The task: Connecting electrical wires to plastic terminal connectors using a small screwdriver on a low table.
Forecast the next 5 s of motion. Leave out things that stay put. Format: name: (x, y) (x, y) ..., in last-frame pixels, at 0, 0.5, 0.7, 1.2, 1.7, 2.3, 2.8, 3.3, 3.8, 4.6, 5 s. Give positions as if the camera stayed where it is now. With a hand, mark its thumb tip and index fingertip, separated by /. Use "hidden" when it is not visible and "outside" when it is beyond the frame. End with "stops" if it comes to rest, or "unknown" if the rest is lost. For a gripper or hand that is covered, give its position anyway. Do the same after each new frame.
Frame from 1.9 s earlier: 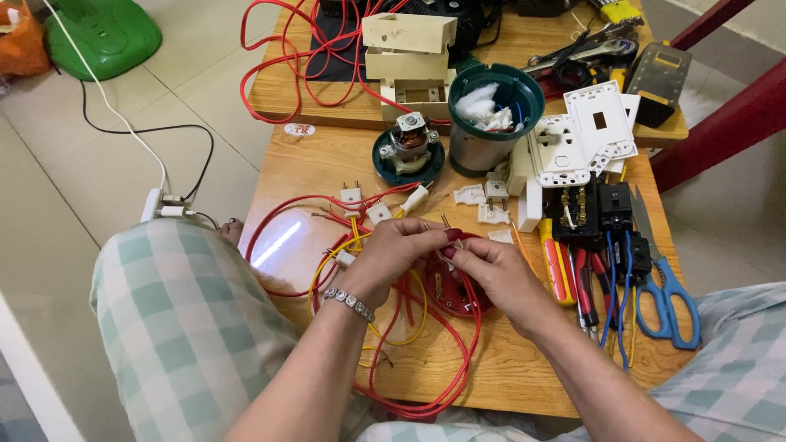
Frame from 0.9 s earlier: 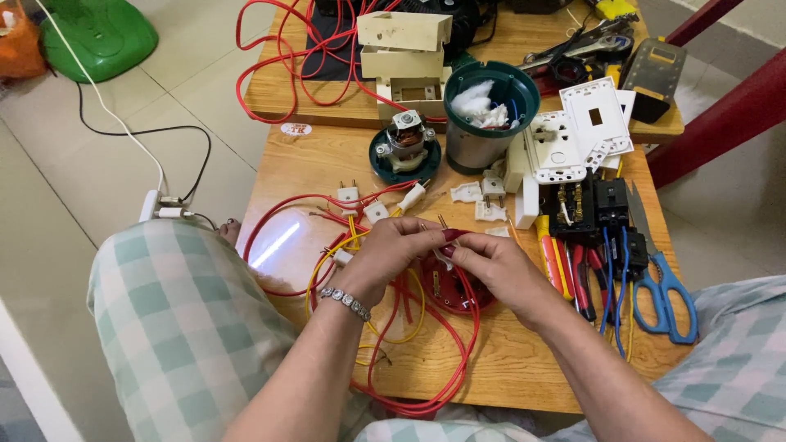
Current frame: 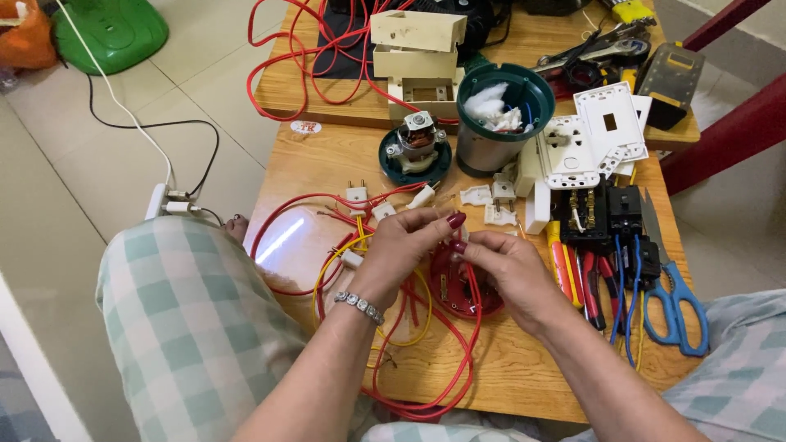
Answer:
white two-pin plug with red cord: (457, 236) (467, 230) (463, 230) (457, 225) (447, 217) (445, 211) (428, 203) (458, 219) (464, 223) (431, 211) (433, 214)
left hand: (460, 222)/(453, 218) (456, 218)/(454, 216) (456, 219)/(454, 216) (449, 214)/(449, 214) (437, 208)/(438, 206) (449, 224)/(446, 216) (431, 224)/(430, 212) (451, 240)/(454, 225) (456, 245)/(461, 231) (427, 231)/(429, 217) (432, 234)/(433, 220)
right hand: (457, 248)/(453, 244) (466, 233)/(465, 231) (460, 237)/(460, 234) (457, 233)/(452, 232) (456, 244)/(456, 231) (447, 247)/(444, 239) (509, 230)/(502, 216) (493, 217)/(487, 208) (488, 219)/(486, 214) (509, 237)/(508, 229) (468, 276)/(461, 274)

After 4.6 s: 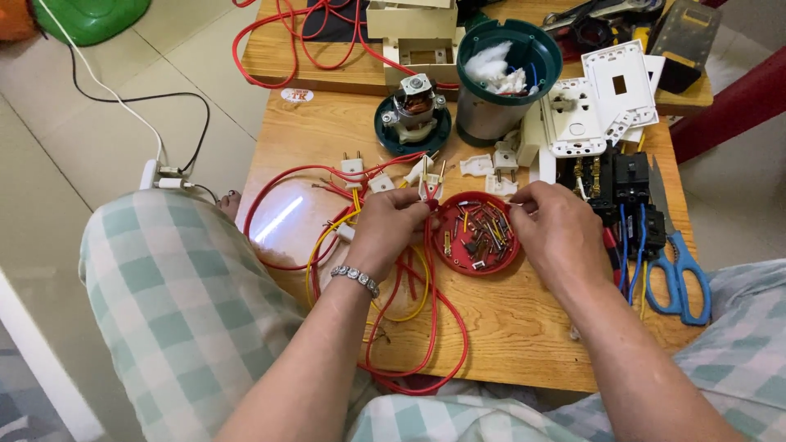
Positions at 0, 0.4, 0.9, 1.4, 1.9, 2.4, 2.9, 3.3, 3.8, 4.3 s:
white two-pin plug with red cord: (431, 188) (433, 191) (434, 190) (439, 194) (440, 194) (447, 198) (452, 200) (453, 202) (461, 206) (460, 206)
small white cord clamp: (479, 264) (479, 264) (479, 264) (474, 263) (477, 251) (481, 221) (475, 216) (474, 216) (469, 214) (466, 217)
left hand: (427, 209)/(429, 195) (431, 212)/(433, 198) (429, 211)/(430, 198) (434, 214)/(435, 201) (434, 214)/(437, 201) (440, 219)/(442, 206) (444, 222)/(448, 207) (443, 225)/(447, 207) (451, 227)/(452, 207) (449, 227)/(453, 208)
right hand: (511, 214)/(510, 207) (468, 255)/(462, 253) (497, 220)/(492, 213) (491, 266)/(484, 264) (493, 263)/(489, 256) (488, 236)/(487, 226) (486, 230)/(479, 217) (484, 230)/(480, 218) (480, 232)/(471, 220) (480, 230)/(467, 224)

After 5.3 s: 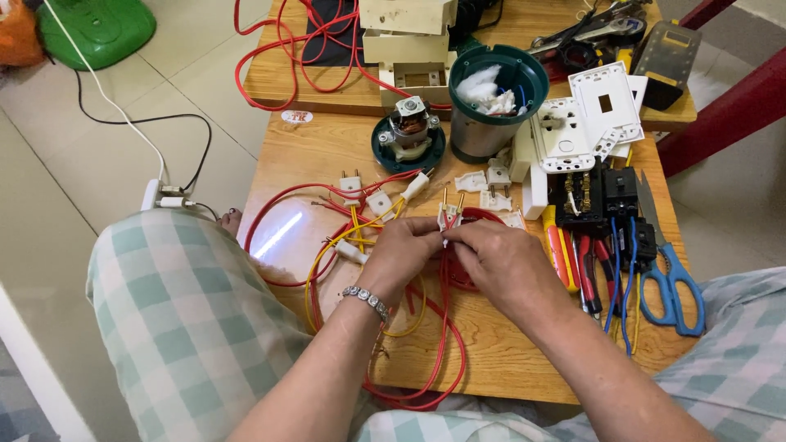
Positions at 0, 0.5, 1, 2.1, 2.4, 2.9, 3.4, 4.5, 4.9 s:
small white cord clamp: (446, 241) (444, 241) (445, 238) (463, 222) (460, 228) hidden hidden hidden hidden
left hand: (443, 240)/(445, 224) (445, 239)/(445, 224) (442, 237)/(444, 222) (443, 236)/(445, 219) (444, 239)/(448, 220) (449, 244)/(455, 222) (449, 244)/(458, 220) (455, 242)/(462, 210) (455, 242)/(464, 209)
right hand: (461, 248)/(447, 241) (457, 247)/(447, 241) (457, 248)/(453, 237) (471, 235)/(469, 225) (471, 233)/(467, 224) (466, 231)/(460, 224) (467, 234)/(469, 224) (468, 227)/(472, 218) (468, 223)/(475, 216)

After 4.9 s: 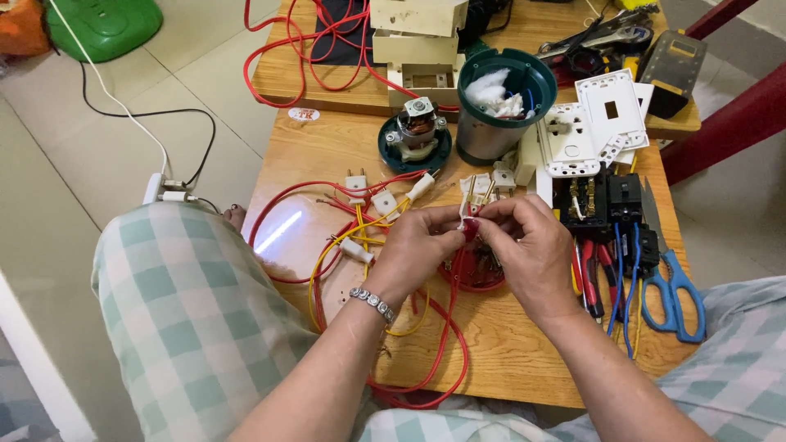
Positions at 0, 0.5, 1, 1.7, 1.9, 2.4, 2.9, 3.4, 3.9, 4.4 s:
right hand: (474, 223)/(482, 216) (474, 227)/(478, 221) (476, 228)/(476, 222) (476, 230)/(481, 224) (474, 229)/(480, 223) (481, 227)/(501, 213) (478, 227)/(489, 223) (469, 227)/(481, 228) (471, 223)/(477, 239) (466, 251)/(470, 255)

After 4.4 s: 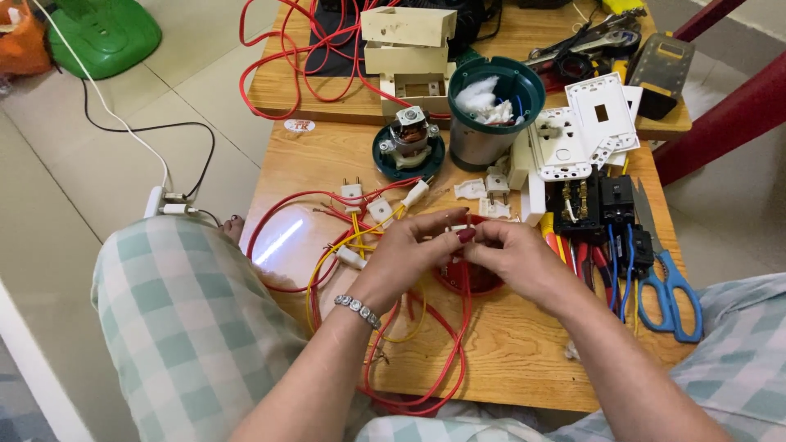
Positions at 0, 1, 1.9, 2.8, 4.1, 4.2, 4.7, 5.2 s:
white two-pin plug with red cord: (462, 233) (454, 236) (451, 238) (463, 233) (466, 229) (464, 228) (450, 210) (410, 216)
left hand: (465, 239)/(461, 211) (449, 223)/(453, 211) (451, 224)/(458, 207) (453, 226)/(458, 197) (458, 217)/(457, 207) (456, 215)/(457, 207) (438, 201)/(444, 192) (400, 203)/(400, 203)
right hand: (460, 255)/(465, 259) (462, 241)/(454, 241) (463, 244)/(452, 245) (470, 231)/(457, 234) (471, 218)/(462, 223) (472, 219)/(464, 225) (506, 211)/(500, 211) (505, 238)/(500, 226)

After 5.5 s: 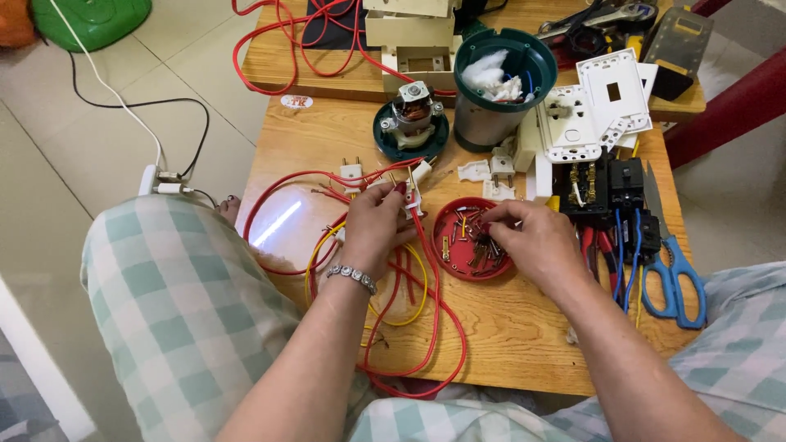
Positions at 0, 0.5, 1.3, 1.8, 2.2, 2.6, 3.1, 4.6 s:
left hand: (399, 189)/(398, 187) (409, 197)/(411, 192) stops
right hand: (499, 232)/(487, 222) (500, 234)/(490, 222) (505, 214)/(505, 219) (514, 209)/(505, 204) (515, 216)/(500, 203) (515, 219)/(502, 206) (510, 218)/(500, 200) (506, 214)/(497, 200)

